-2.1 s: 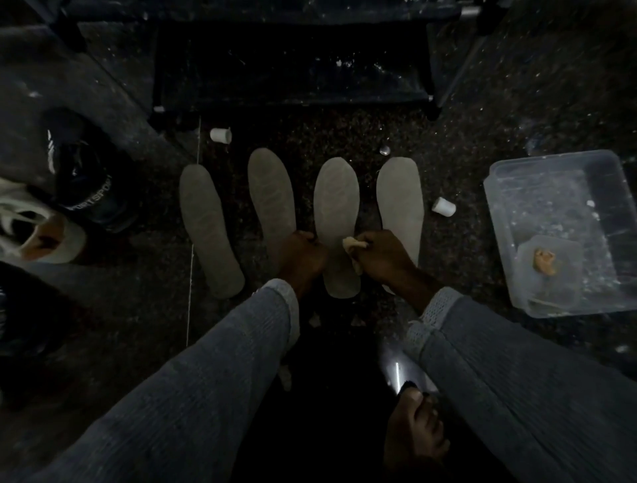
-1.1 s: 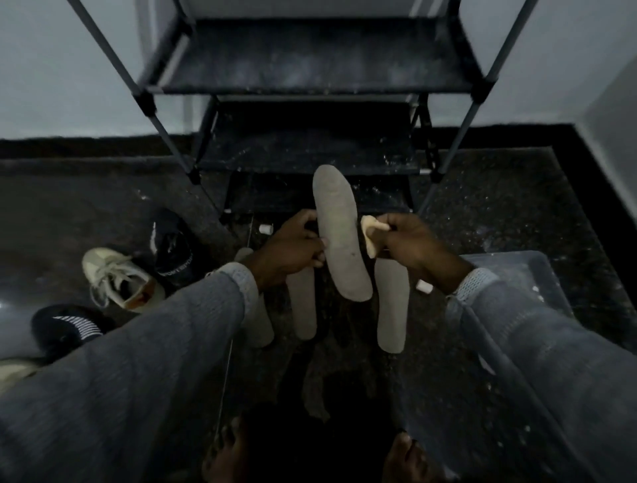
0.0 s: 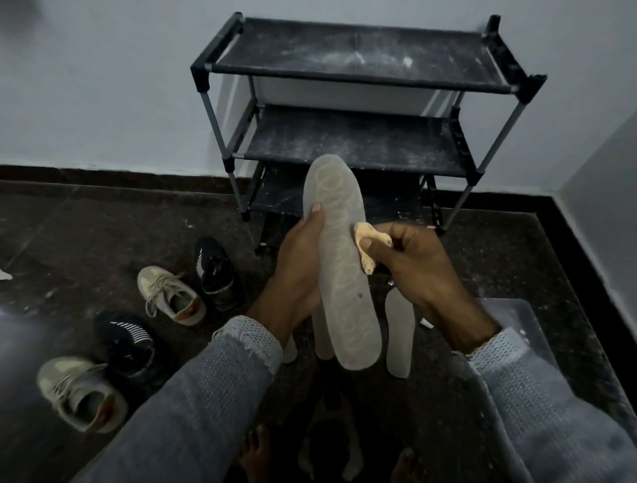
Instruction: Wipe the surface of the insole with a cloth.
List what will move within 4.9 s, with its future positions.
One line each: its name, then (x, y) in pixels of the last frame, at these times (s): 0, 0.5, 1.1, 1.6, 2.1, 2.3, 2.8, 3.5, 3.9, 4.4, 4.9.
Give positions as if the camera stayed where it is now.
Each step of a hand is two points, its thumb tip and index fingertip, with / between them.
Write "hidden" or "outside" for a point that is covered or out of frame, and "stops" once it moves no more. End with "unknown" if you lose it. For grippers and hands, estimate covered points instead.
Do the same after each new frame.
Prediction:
grey insole: (342, 261) (335, 263) (359, 289) (359, 293) (357, 298) (358, 302) (351, 304) (351, 305) (349, 300) stops
small peach cloth: (368, 242) (367, 229) (362, 221) (365, 219) (363, 212) (381, 207) (351, 218) (358, 217) (355, 219) (346, 220) (372, 205)
left hand: (320, 207)/(341, 214) (312, 205)/(329, 203) (343, 217)/(363, 208) (349, 223)/(363, 209) (355, 230)/(365, 206) (360, 238)/(370, 208) (359, 250)/(369, 209) (356, 255)/(369, 206) (356, 251)/(363, 203) (344, 247)/(351, 201) (343, 246)/(352, 200)
right hand: (364, 239)/(358, 237) (362, 229)/(360, 237) (362, 221)/(356, 215) (364, 222)/(357, 214) (367, 216)/(356, 204) (381, 209)/(373, 199) (355, 220)/(346, 208) (360, 219)/(350, 212) (354, 220)/(348, 213) (346, 223)/(339, 214) (371, 206)/(368, 201)

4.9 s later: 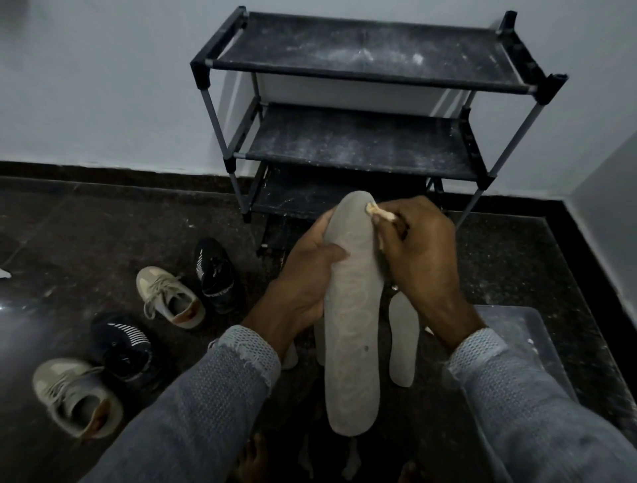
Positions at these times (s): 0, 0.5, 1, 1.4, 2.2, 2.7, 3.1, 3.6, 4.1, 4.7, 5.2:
grey insole: (352, 311) (354, 319) (349, 320) (347, 318) (346, 311) (341, 304) (349, 286) (347, 286) (347, 288) (349, 292) (347, 299)
small peach cloth: (380, 212) (381, 210) (352, 222) (349, 224) (344, 231) (387, 215) (402, 204) (356, 222) (376, 212) (341, 238) (339, 234)
left hand: (348, 256)/(358, 206) (356, 265)/(368, 216) (354, 267)/(362, 220) (352, 268)/(362, 219) (354, 257)/(362, 210) (340, 254)/(348, 207) (358, 260)/(359, 220) (349, 260)/(358, 223) (353, 262)/(362, 225) (352, 270)/(363, 233) (355, 272)/(369, 237)
right hand: (379, 213)/(375, 208) (380, 210)/(374, 203) (354, 227)/(347, 218) (351, 228)/(343, 217) (343, 234)/(336, 225) (376, 215)/(377, 214) (390, 202)/(392, 199) (350, 224)/(350, 219) (368, 211)/(370, 213) (339, 237)/(333, 232) (335, 234)/(325, 225)

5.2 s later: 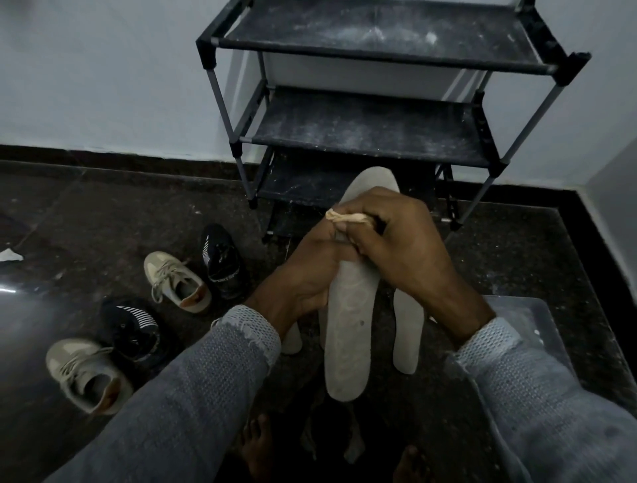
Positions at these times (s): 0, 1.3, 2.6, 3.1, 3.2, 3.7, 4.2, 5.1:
grey insole: (353, 284) (349, 272) (348, 272) (343, 279) (344, 283) (339, 284) (340, 285) (349, 289)
small peach cloth: (346, 217) (348, 216) (345, 213) (362, 211) (385, 195) (394, 192) (397, 198) (384, 198)
left hand: (362, 257)/(376, 222) (357, 244)/(370, 214) (354, 245)/(368, 213) (358, 242)/(362, 214) (360, 246)/(361, 215) (356, 252)/(362, 215) (359, 247)/(359, 215) (356, 233)/(355, 206)
right hand: (342, 217)/(332, 208) (341, 216)/(337, 212) (340, 214)/(338, 208) (352, 211)/(352, 207) (376, 194)/(376, 190) (383, 193)/(384, 186) (384, 196)/(382, 194) (377, 197)/(375, 187)

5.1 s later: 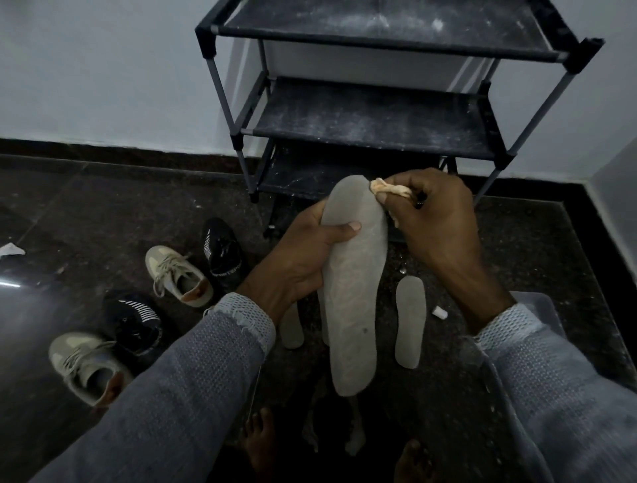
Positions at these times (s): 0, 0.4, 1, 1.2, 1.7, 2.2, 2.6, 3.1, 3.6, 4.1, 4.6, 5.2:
grey insole: (352, 283) (353, 288) (342, 277) (350, 255) (348, 257) (347, 264) (347, 267) (349, 269) (362, 275) (363, 278) (362, 278) (360, 273)
small peach cloth: (389, 189) (383, 192) (376, 215) (394, 199) (344, 224) (334, 229) (336, 228) (343, 222) (373, 204) (378, 206) (363, 211) (372, 206)
left hand: (360, 226)/(358, 198) (360, 227)/(361, 200) (327, 193)/(350, 191) (338, 198)/(352, 198) (319, 189)/(362, 202) (318, 195)/(352, 206) (318, 197)/(353, 208) (320, 199)/(357, 211) (337, 208)/(369, 216) (341, 208)/(372, 219) (341, 207)/(371, 216) (337, 203)/(367, 216)
right hand: (382, 189)/(380, 178) (375, 191)/(374, 183) (362, 215)/(364, 214) (381, 198)/(384, 194) (334, 221)/(330, 218) (322, 229)/(318, 228) (326, 228)/(323, 230) (331, 220)/(331, 223) (364, 197)/(364, 204) (367, 203)/(366, 205) (354, 210)/(352, 212) (360, 201)/(359, 206)

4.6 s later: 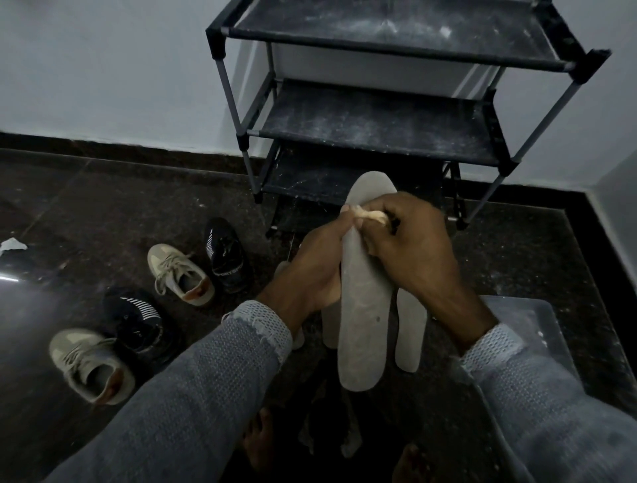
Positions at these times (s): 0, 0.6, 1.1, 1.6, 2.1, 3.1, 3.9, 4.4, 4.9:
grey insole: (366, 281) (365, 277) (372, 274) (368, 269) (366, 248) (353, 253) (362, 264) stops
small peach cloth: (369, 215) (378, 210) (392, 202) (399, 200) (409, 196) (362, 222) (381, 209) (370, 204) (378, 198)
left hand: (347, 210)/(377, 219) (343, 206)/(373, 219) (351, 209)/(381, 217) (349, 204)/(377, 215) (352, 201)/(371, 206) (342, 197)/(370, 215) (356, 207)/(375, 211) (354, 208)/(369, 205) (355, 209)/(378, 212)
right hand: (361, 213)/(358, 215) (367, 204)/(366, 210) (382, 195)/(381, 198) (388, 193)/(386, 203) (398, 189)/(398, 193) (346, 222)/(344, 217) (368, 207)/(368, 203) (360, 202)/(357, 195) (370, 193)/(367, 195)

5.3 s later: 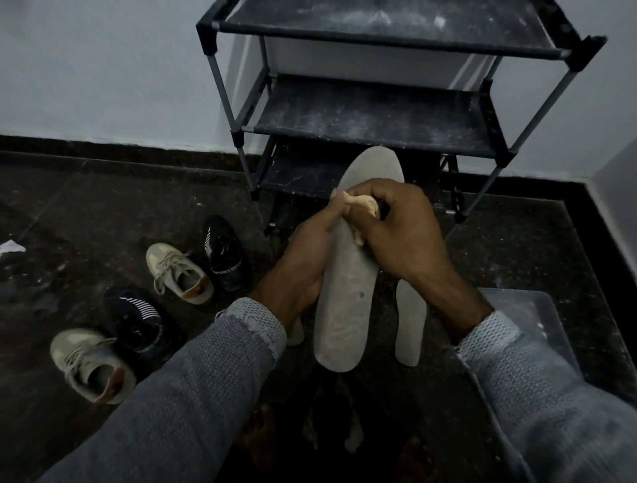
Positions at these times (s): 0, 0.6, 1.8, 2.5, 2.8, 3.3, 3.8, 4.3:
grey insole: (352, 259) (354, 252) (350, 238) (345, 230) (352, 218) (345, 217) (343, 222) (348, 224)
small peach cloth: (359, 204) (358, 205) (370, 205) (378, 202) (388, 192) (356, 213) (342, 223) (350, 211)
left hand: (339, 193)/(371, 209) (328, 191)/(370, 207) (315, 185)/(359, 197) (310, 180)/(348, 192) (333, 189)/(359, 199) (320, 186)/(353, 195) (319, 186)/(355, 198) (327, 188)/(362, 199)
right hand: (344, 201)/(341, 201) (344, 202)/(344, 203) (355, 197)/(359, 208) (364, 197)/(364, 199) (375, 186)/(375, 187) (341, 214)/(343, 213) (325, 225)/(327, 224) (336, 209)/(338, 210)

